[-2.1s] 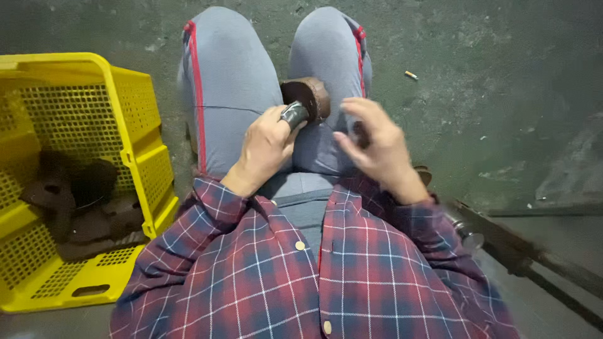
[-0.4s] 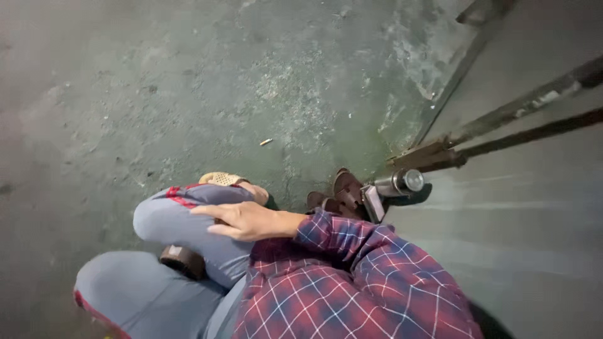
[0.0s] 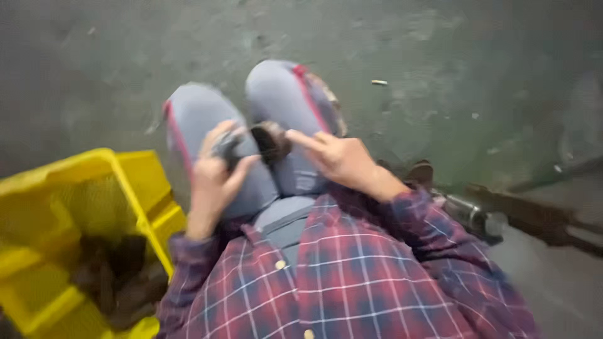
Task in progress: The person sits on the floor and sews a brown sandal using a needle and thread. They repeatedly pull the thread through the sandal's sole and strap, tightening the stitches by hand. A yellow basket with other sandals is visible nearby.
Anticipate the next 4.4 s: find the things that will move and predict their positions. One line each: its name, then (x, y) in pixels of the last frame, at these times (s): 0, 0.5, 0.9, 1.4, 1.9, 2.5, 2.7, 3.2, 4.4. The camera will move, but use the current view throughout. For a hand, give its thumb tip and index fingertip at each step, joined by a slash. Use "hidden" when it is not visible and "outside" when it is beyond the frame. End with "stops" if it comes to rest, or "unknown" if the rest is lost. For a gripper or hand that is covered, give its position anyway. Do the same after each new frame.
brown sandal: (270, 141) (294, 117) (297, 117) (301, 117) (276, 150) (268, 117) (262, 115) (267, 120) (285, 115)
left hand: (251, 162)/(236, 134) (305, 138)/(293, 96) (307, 136)/(297, 96) (310, 138)/(302, 98) (285, 163)/(283, 129) (252, 142)/(257, 132) (238, 144)/(246, 137) (262, 148)/(260, 134) (299, 148)/(296, 138)
right hand: (308, 157)/(285, 137) (330, 139)/(309, 125) (343, 138)/(314, 124) (349, 142)/(315, 125) (305, 165)/(294, 154) (320, 149)/(298, 135) (315, 147)/(293, 135) (313, 149)/(288, 137) (331, 138)/(332, 127)

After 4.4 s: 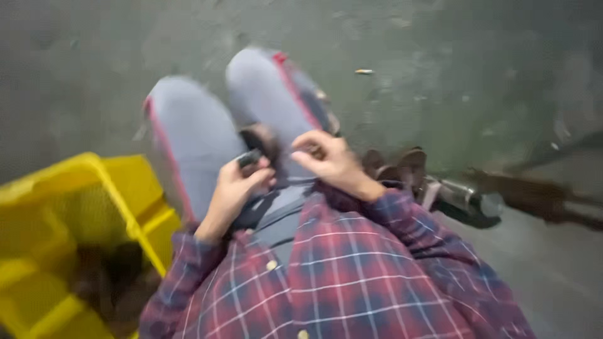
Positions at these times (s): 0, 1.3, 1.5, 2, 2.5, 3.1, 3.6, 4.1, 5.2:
brown sandal: (262, 143) (262, 143) (262, 143) (252, 152) (222, 154) (222, 154) (222, 154) (233, 156) (244, 154)
wooden-handled sewing awl: (315, 151) (271, 173) (280, 166) (306, 145) (280, 154) (287, 156) (275, 157) (264, 158) (267, 160)
black thread: hidden (203, 173) (201, 173) (206, 172) (237, 157) (256, 165) (210, 181) (171, 185) (191, 185)
left hand: (273, 174)/(269, 166) (251, 169)/(254, 174) (246, 170)/(250, 177) (251, 171)/(247, 163) (197, 125)/(206, 135) (234, 138)/(245, 152) (121, 188)/(110, 196) (246, 156)/(236, 144) (253, 190)/(245, 190)
right hand: (296, 155)/(293, 146) (282, 179)/(271, 173) (317, 140)/(307, 139) (297, 147)/(290, 129) (263, 169)/(266, 171) (271, 173)/(272, 173) (281, 162)/(258, 156) (289, 158)/(260, 157) (282, 162)/(260, 159)

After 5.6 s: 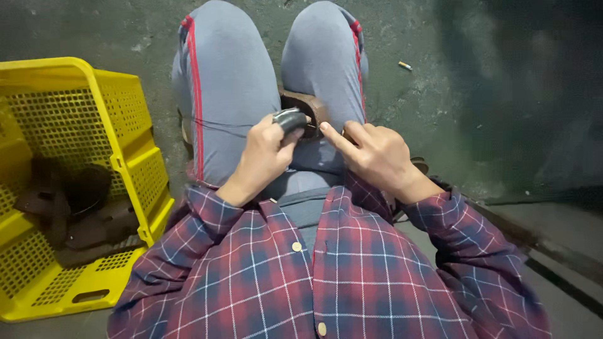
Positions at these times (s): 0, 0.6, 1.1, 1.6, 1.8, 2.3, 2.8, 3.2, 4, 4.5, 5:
brown sandal: (305, 113) (310, 116) (306, 113) (306, 113) (306, 113) (306, 113) (304, 121) (304, 121) (304, 121) (312, 127) (311, 143)
wooden-handled sewing awl: (345, 137) (350, 145) (355, 151) (327, 146) (340, 141) (383, 127) (348, 132) (347, 131) (355, 137) (360, 141) (343, 155)
black thread: (231, 127) (238, 126) (243, 127) (239, 125) (239, 125) (238, 126) (306, 120) (305, 119) (286, 135) (230, 94) (230, 94)
left hand: (306, 130)/(307, 123) (299, 117)/(299, 101) (306, 146)/(299, 145) (304, 138)/(305, 149) (297, 135)/(300, 143) (288, 136)/(292, 129) (276, 40)/(280, 57) (294, 30)/(297, 48) (244, 114)/(240, 103) (318, 122)/(305, 111) (319, 139)/(296, 131)
right hand: (344, 141)/(323, 127) (391, 160)/(364, 137) (333, 153)/(333, 152) (336, 158)/(327, 146) (352, 152)/(338, 143) (372, 130)/(376, 104) (325, 143)/(328, 147) (323, 144)/(327, 149) (350, 146)/(328, 132) (369, 157)/(333, 131) (348, 168)/(326, 153)

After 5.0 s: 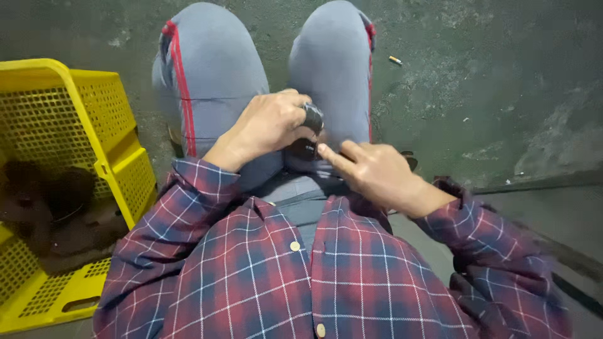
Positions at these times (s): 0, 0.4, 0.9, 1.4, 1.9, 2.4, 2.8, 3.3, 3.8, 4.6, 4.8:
brown sandal: (304, 141) (301, 122) stops
wooden-handled sewing awl: (337, 154) (341, 144) (337, 150) hidden hidden hidden hidden (370, 165) (347, 182) (334, 161) (337, 160)
black thread: (217, 100) (240, 123) (239, 131) (239, 129) (234, 122) (232, 120) (226, 127) (246, 128) (241, 137) (233, 75) (316, 141)
left hand: (313, 138)/(290, 130) (166, 117)/(156, 114) (301, 169)/(291, 171) (304, 149)/(296, 155) (307, 159)/(304, 161) (298, 156)/(299, 159) (308, 148)/(306, 132) (301, 158)/(300, 155) (306, 161)/(301, 166) (298, 154)/(302, 160) (290, 150)/(297, 145)
right hand: (342, 167)/(321, 152) (344, 148)/(329, 139) (341, 160)/(326, 149) (340, 161)/(325, 151) (340, 161)/(326, 151) (338, 162)/(324, 152) (368, 168)/(338, 150) (349, 172)/(348, 154) (326, 185)/(325, 173) (337, 167)/(326, 163) (491, 102)/(473, 100)

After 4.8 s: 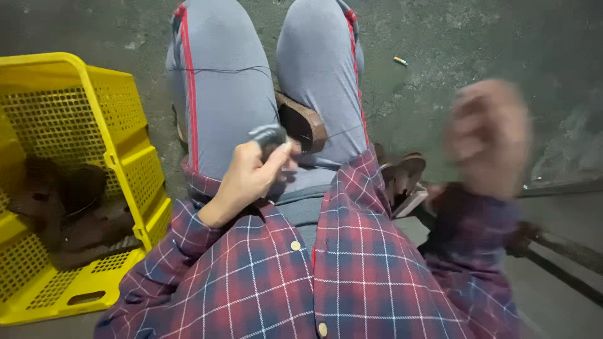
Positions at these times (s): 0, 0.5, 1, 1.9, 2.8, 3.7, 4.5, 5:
brown sandal: (302, 123) (303, 127) (301, 130) (301, 130) (308, 141) (304, 128) (305, 129) (306, 133)
wooden-handled sewing awl: (337, 157) (346, 152) (340, 139) hidden (356, 151) (347, 146) (344, 147) (358, 157)
black thread: (316, 137) (234, 75) (305, 137) (254, 150) (211, 140) (224, 150) stops
left hand: (289, 146)/(296, 142) (302, 157)/(302, 148) (285, 24)/(291, 46) (91, 114)/(66, 120) (319, 133)/(305, 124) (288, 172)/(280, 170) (303, 144)/(305, 140) (308, 153)/(303, 139)
right hand: (497, 96)/(479, 95) (332, 154)/(333, 143) (319, 151)/(324, 157) (347, 157)/(328, 141) (360, 165)/(333, 145) (353, 153)/(328, 143) (350, 156)/(324, 144) (368, 168)/(336, 145)

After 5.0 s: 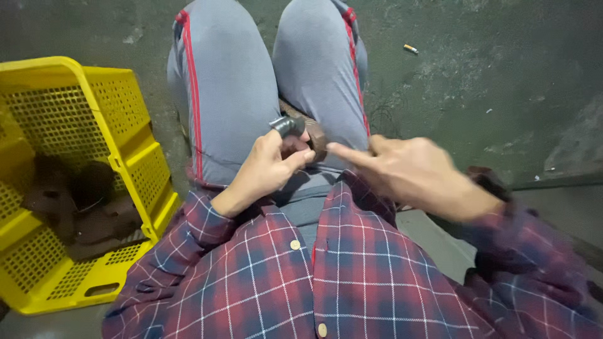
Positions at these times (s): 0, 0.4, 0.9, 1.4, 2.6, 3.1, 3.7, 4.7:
brown sandal: (307, 134) (308, 130) (305, 130) (305, 130) (305, 130) (305, 130) (310, 136) (320, 151)
wooden-handled sewing awl: (360, 158) (371, 166) (340, 175) hidden (343, 132) hidden hidden (345, 158)
black thread: (221, 156) (233, 152) (231, 153) (226, 151) (304, 130) (260, 126) (206, 122) hidden
left hand: (309, 153)/(304, 139) (300, 165)/(297, 162) (320, 159)/(318, 164) (305, 151)/(306, 158) (298, 24)/(297, 45) (258, 142)/(261, 141) (301, 130)/(285, 124) (328, 137)/(313, 142)
right hand: (370, 169)/(337, 146) (354, 173)/(347, 155) (330, 173)/(328, 171) (369, 152)/(353, 145) (321, 147)/(329, 152) (357, 157)/(337, 132) (361, 153)/(330, 139) (358, 165)/(339, 155)

